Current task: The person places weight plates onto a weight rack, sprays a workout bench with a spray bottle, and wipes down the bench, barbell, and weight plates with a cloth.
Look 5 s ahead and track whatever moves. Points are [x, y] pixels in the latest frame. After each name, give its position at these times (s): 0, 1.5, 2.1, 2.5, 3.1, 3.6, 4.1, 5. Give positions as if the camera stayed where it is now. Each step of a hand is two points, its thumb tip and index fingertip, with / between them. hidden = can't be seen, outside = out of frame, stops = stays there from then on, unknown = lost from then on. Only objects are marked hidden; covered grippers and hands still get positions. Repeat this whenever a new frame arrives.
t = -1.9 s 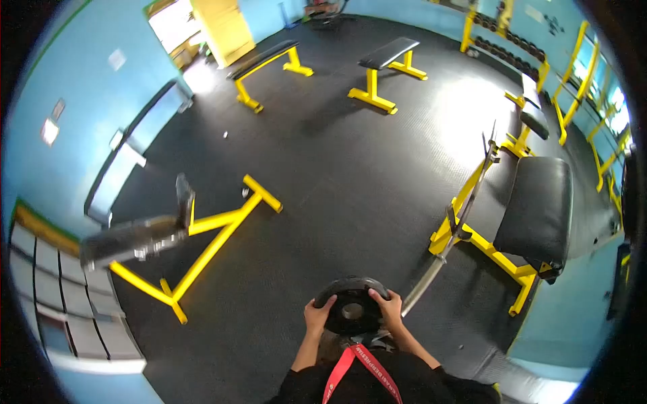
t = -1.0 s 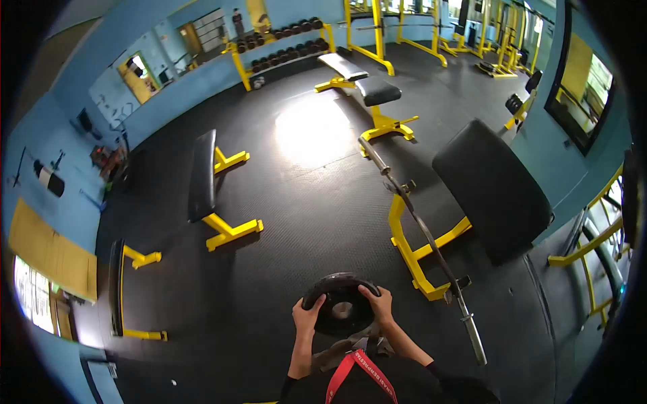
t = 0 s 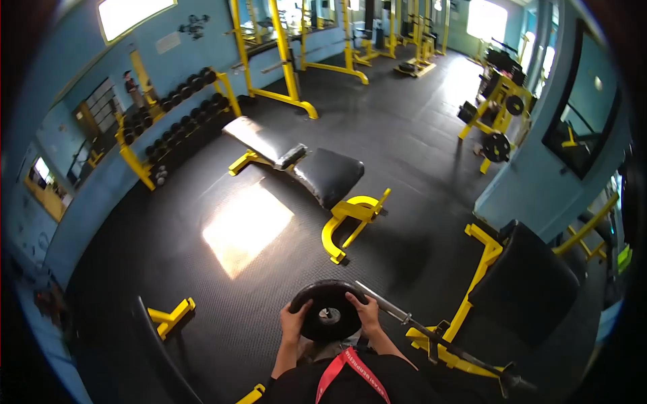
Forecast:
black weight plate: [329, 311] [472, 129] [489, 100] [502, 96] [510, 87] [518, 90] [522, 94] [522, 94]
left hand: [311, 300]/[309, 300] [458, 137]/[451, 142] [483, 104]/[478, 108] [496, 101]/[492, 103] [508, 93]/[505, 96] [515, 95]/[512, 98] stops
right hand: [348, 294]/[353, 297] [478, 144]/[474, 155] [494, 119]/[494, 128] [506, 110]/[503, 116] [515, 101]/[514, 106] [522, 101]/[522, 106] stops

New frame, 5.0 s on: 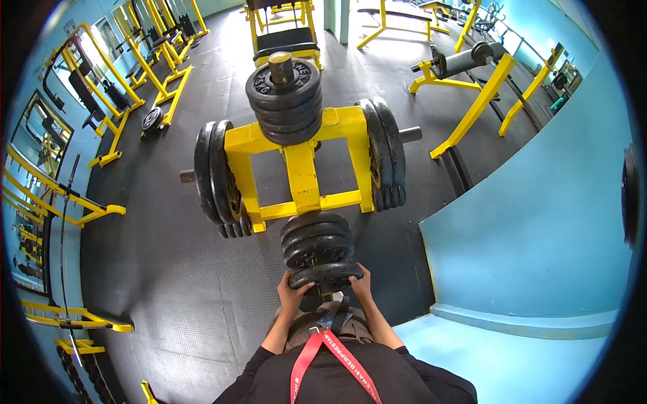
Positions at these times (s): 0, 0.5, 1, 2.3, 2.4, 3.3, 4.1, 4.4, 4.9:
black weight plate: [325, 277] [324, 266] [315, 253] [263, 359] [263, 359] hidden hidden hidden hidden
left hand: [312, 281]/[297, 277] [312, 278]/[272, 258] [311, 272]/[278, 243] outside outside unknown
right hand: [344, 274]/[354, 263] [346, 270]/[366, 241] [339, 262]/[351, 228] outside outside unknown

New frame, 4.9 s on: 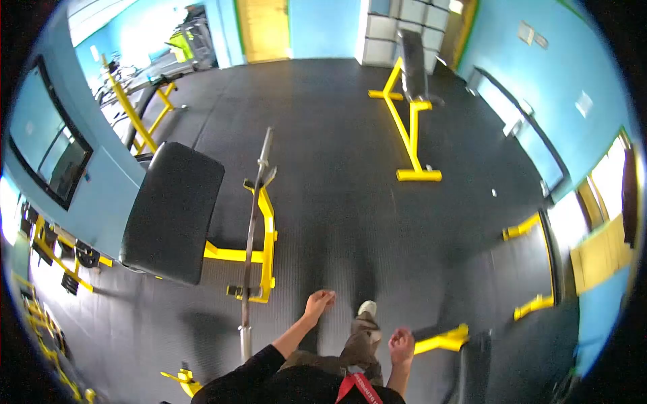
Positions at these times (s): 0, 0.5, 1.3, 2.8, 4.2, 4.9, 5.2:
gray and blue cloth: hidden hidden [156, 81] [156, 81] [156, 81] [162, 62] [170, 45]
left hand: [332, 291]/[334, 294] [308, 191]/[309, 195] [301, 52]/[303, 54] [211, 40]/[211, 41] [154, 75]/[154, 79] [154, 61]/[154, 61] [162, 43]/[162, 43]
right hand: [406, 334]/[402, 331] [378, 141]/[373, 145] [346, 66]/[343, 68] [224, 35]/[223, 36] [158, 70]/[157, 68] [163, 53]/[161, 55] [170, 40]/[167, 41]

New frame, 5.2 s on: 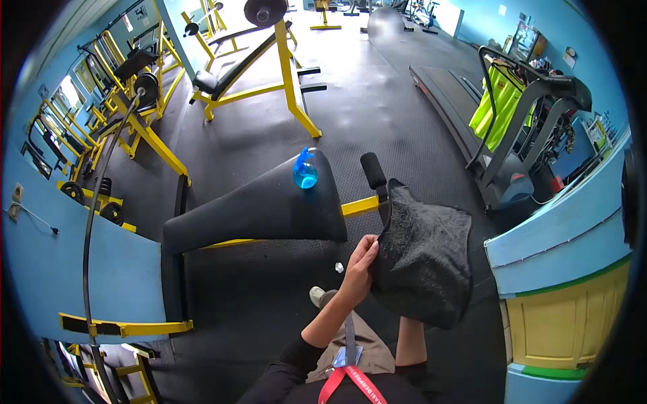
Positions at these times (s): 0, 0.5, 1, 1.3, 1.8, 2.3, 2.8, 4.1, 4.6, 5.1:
gray and blue cloth: [423, 255] [459, 286] [511, 198] [491, 169] [461, 103] [417, 54] [308, 58] [171, 71] [164, 98] [142, 101]
left hand: [374, 242]/[383, 240] [441, 277]/[441, 280] [488, 208]/[482, 211] [462, 161]/[461, 163] [421, 83]/[420, 85] [377, 59]/[377, 62] [340, 110]/[341, 113] [144, 108]/[142, 114] [127, 105]/[121, 103] [126, 111]/[124, 111]
right hand: [440, 262]/[428, 246] [488, 264]/[477, 260] [526, 189]/[519, 190] [505, 155]/[499, 157] [467, 87]/[464, 91] [404, 38]/[405, 42] [306, 40]/[301, 40] [157, 65]/[156, 66] [151, 93]/[150, 90] [130, 99]/[131, 97]

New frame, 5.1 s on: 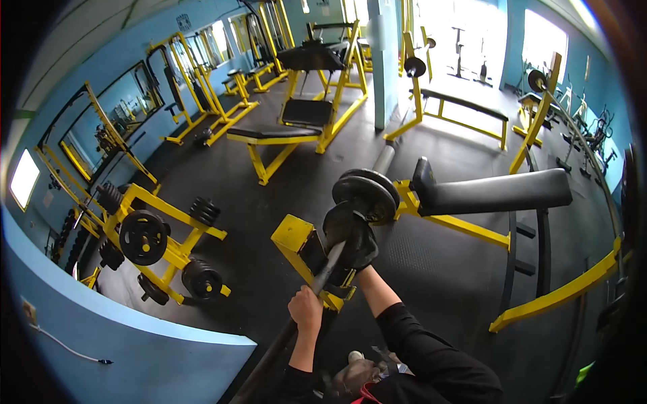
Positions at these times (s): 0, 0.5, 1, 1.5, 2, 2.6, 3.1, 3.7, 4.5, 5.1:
gray and blue cloth: [350, 235] [373, 250] [369, 172] [371, 167] [370, 186] [380, 179] [397, 170] [393, 172] [385, 165] [374, 149]
left hand: [319, 298]/[310, 296] [320, 291]/[308, 287] [376, 209]/[359, 189] [368, 202]/[356, 194] [370, 199]/[362, 189] [368, 203]/[360, 195] [368, 201]/[361, 195] [369, 196]/[363, 191] [371, 196]/[363, 190] [363, 200]/[354, 192]
right hand: [331, 242]/[333, 232] [357, 236]/[358, 226] [355, 180]/[354, 163] [374, 179]/[367, 160] [347, 178]/[343, 172] [395, 200]/[400, 179] [378, 168]/[368, 166] [380, 160]/[376, 162] [381, 152]/[380, 158] [378, 166]/[367, 158]

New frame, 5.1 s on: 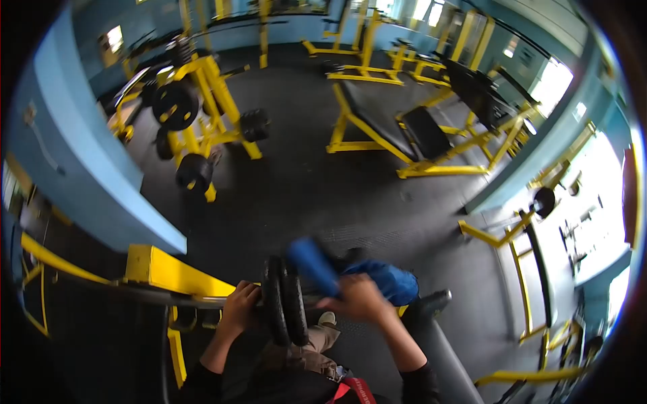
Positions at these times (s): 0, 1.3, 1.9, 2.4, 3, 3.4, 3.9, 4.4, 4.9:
gray and blue cloth: [359, 277] [343, 234] [350, 255] [380, 262] [391, 224] [389, 185] [350, 126] [327, 94] [306, 68]
black weight plate: [293, 302] [293, 302] [296, 299] [345, 292] [392, 284] [410, 256] [361, 156] [304, 96] [290, 73]
left hand: [260, 310]/[262, 293] [322, 335]/[308, 342] [320, 326]/[311, 340] [367, 308]/[355, 325] [407, 299]/[401, 326] [423, 286]/[419, 302] [364, 141]/[359, 149] [297, 75]/[292, 82] [284, 60]/[281, 66]
right hand: [330, 299]/[338, 275] [341, 241]/[326, 232] [317, 270]/[300, 250] [359, 262]/[344, 254] [400, 250]/[383, 243] [408, 201]/[391, 209] [364, 134]/[358, 141] [315, 85]/[320, 95] [298, 61]/[302, 69]

